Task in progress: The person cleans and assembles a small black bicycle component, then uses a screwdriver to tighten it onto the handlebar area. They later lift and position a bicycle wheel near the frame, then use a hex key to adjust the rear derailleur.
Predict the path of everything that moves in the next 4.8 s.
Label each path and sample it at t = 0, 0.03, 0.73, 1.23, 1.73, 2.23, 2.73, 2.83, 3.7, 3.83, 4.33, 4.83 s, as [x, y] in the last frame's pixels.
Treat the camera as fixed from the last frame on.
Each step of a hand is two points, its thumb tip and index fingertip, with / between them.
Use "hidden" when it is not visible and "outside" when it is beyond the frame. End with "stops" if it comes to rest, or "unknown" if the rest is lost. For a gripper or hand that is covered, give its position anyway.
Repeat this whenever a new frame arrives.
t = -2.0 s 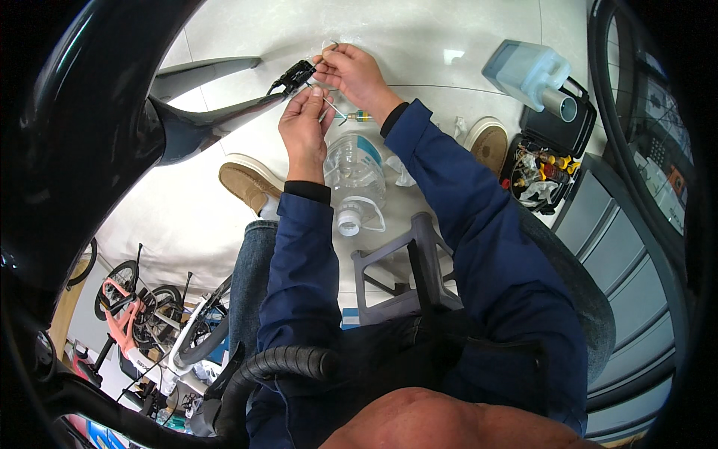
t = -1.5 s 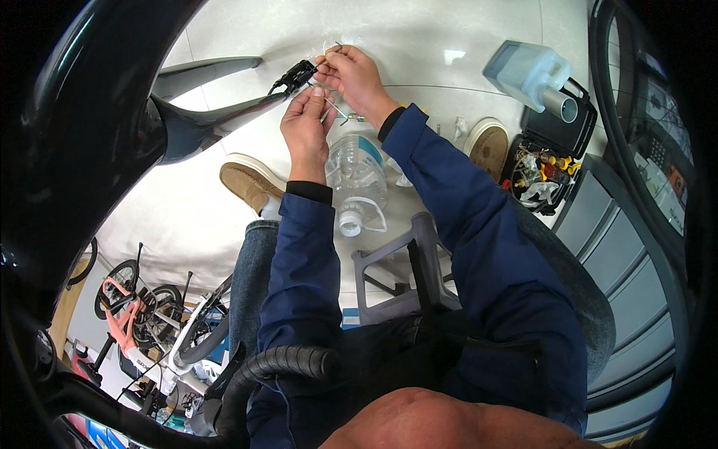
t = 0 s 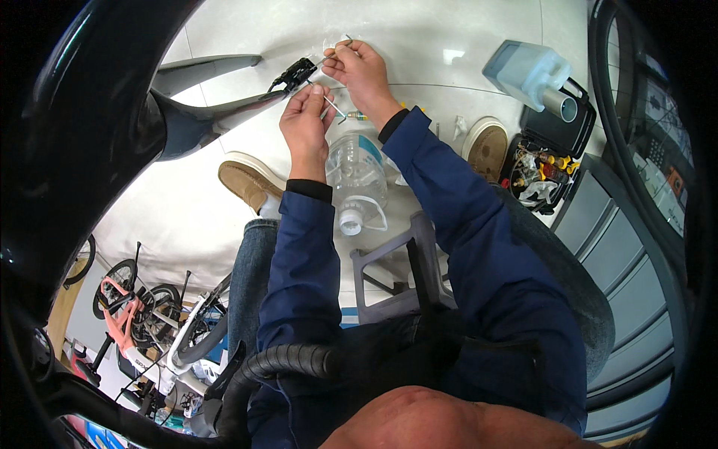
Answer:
dark L-shaped hex key: [332, 54] [331, 55] [331, 50] [328, 55] [333, 53] [330, 50] [309, 45] [311, 44] [347, 61] [353, 64] [354, 83] [354, 102]
right hand: [339, 47]/[336, 48] [338, 47]/[335, 48] [338, 44]/[333, 45] [333, 47]/[331, 52] [341, 45]/[338, 44] [316, 61]/[317, 60] [300, 69]/[306, 65] [299, 68]/[304, 66] [330, 98]/[330, 103] [334, 82]/[332, 76] [315, 73]/[305, 65] [341, 108]/[346, 107]

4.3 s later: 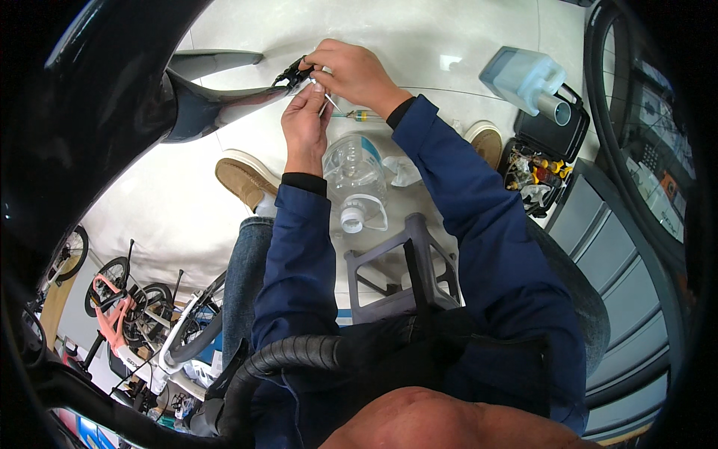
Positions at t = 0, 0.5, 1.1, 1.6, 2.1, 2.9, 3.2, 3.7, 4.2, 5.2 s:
dark L-shaped hex key: [354, 84] [353, 103] [353, 101] [358, 104] [350, 103] [354, 104] [348, 101] [331, 91] [388, 87] [404, 86]
silver hex key with teal end: [328, 98] [328, 97] [329, 96] [330, 97] [327, 88] [328, 90] [323, 91] [320, 84] [329, 95] [335, 95]
left hand: [317, 86]/[320, 84] [316, 83]/[320, 84] [318, 84]/[323, 81] [319, 81]/[322, 81] [249, 85]/[254, 77] [282, 72]/[286, 58] [283, 73]/[286, 57] [277, 73]/[283, 59] [327, 95]/[332, 90] [324, 82]/[328, 82]
right hand: [316, 73]/[307, 65] [341, 109]/[345, 108] [336, 104]/[332, 104] [341, 108]/[339, 108] [343, 103]/[344, 98] [343, 102]/[340, 104] [337, 101]/[326, 110] [326, 85]/[316, 95] [384, 86]/[388, 78] [350, 104]/[346, 106]

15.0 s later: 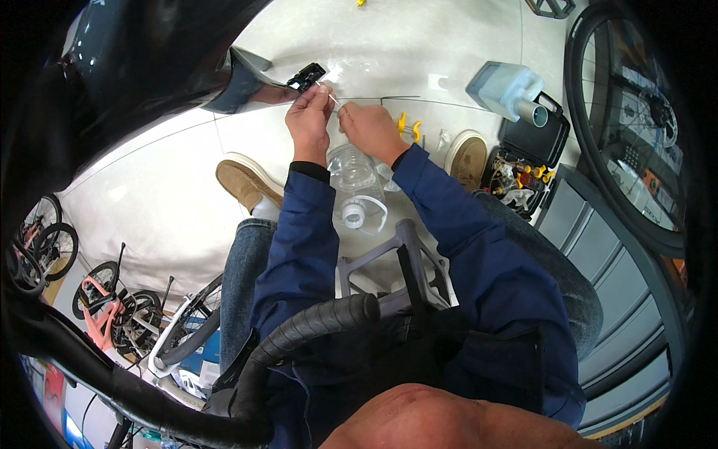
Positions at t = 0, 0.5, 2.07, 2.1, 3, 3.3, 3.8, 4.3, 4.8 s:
silver hex key with teal end: [333, 99] [335, 103] [337, 72] [336, 72] [330, 76] [330, 76] [330, 77] [329, 77] [323, 80]
right hand: [340, 115]/[345, 121] [345, 109]/[352, 111] [333, 75]/[326, 81] [332, 75]/[326, 81] [338, 65]/[336, 65] [339, 65]/[335, 66] [340, 65]/[336, 67] [339, 67]/[337, 66] [324, 80]/[324, 73]

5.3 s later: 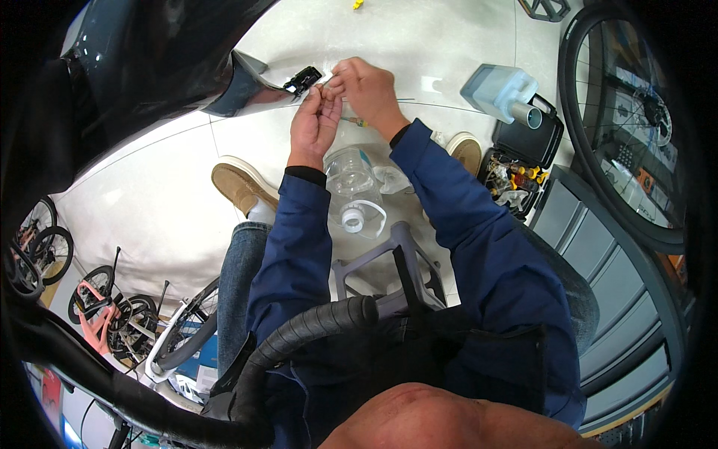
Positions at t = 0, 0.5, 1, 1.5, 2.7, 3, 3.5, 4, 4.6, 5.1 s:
silver hex key with teal end: [326, 82] [325, 83] [318, 86] [322, 84] [423, 99] [439, 135] [439, 135] hidden hidden hidden
bleed syringe with yellow handles: [361, 122] [361, 122] [361, 122] [361, 122] [361, 122] [361, 122] [361, 122] [373, 120] [524, 178] hidden
left hand: [312, 90]/[319, 87] [310, 90]/[319, 84] [311, 88]/[321, 83] [311, 87]/[322, 81] [278, 154]/[279, 157] [300, 178]/[289, 172] outside/[315, 448] [342, 414]/[334, 393] [340, 398]/[333, 381] outside
right hand: [338, 69]/[334, 74] [336, 72]/[334, 71] [322, 83]/[321, 77] [333, 71]/[328, 78] [415, 100]/[427, 93] [431, 88]/[447, 73] [513, 159]/[511, 111] [376, 119]/[373, 106] [512, 191]/[521, 180] [596, 144]/[621, 117]

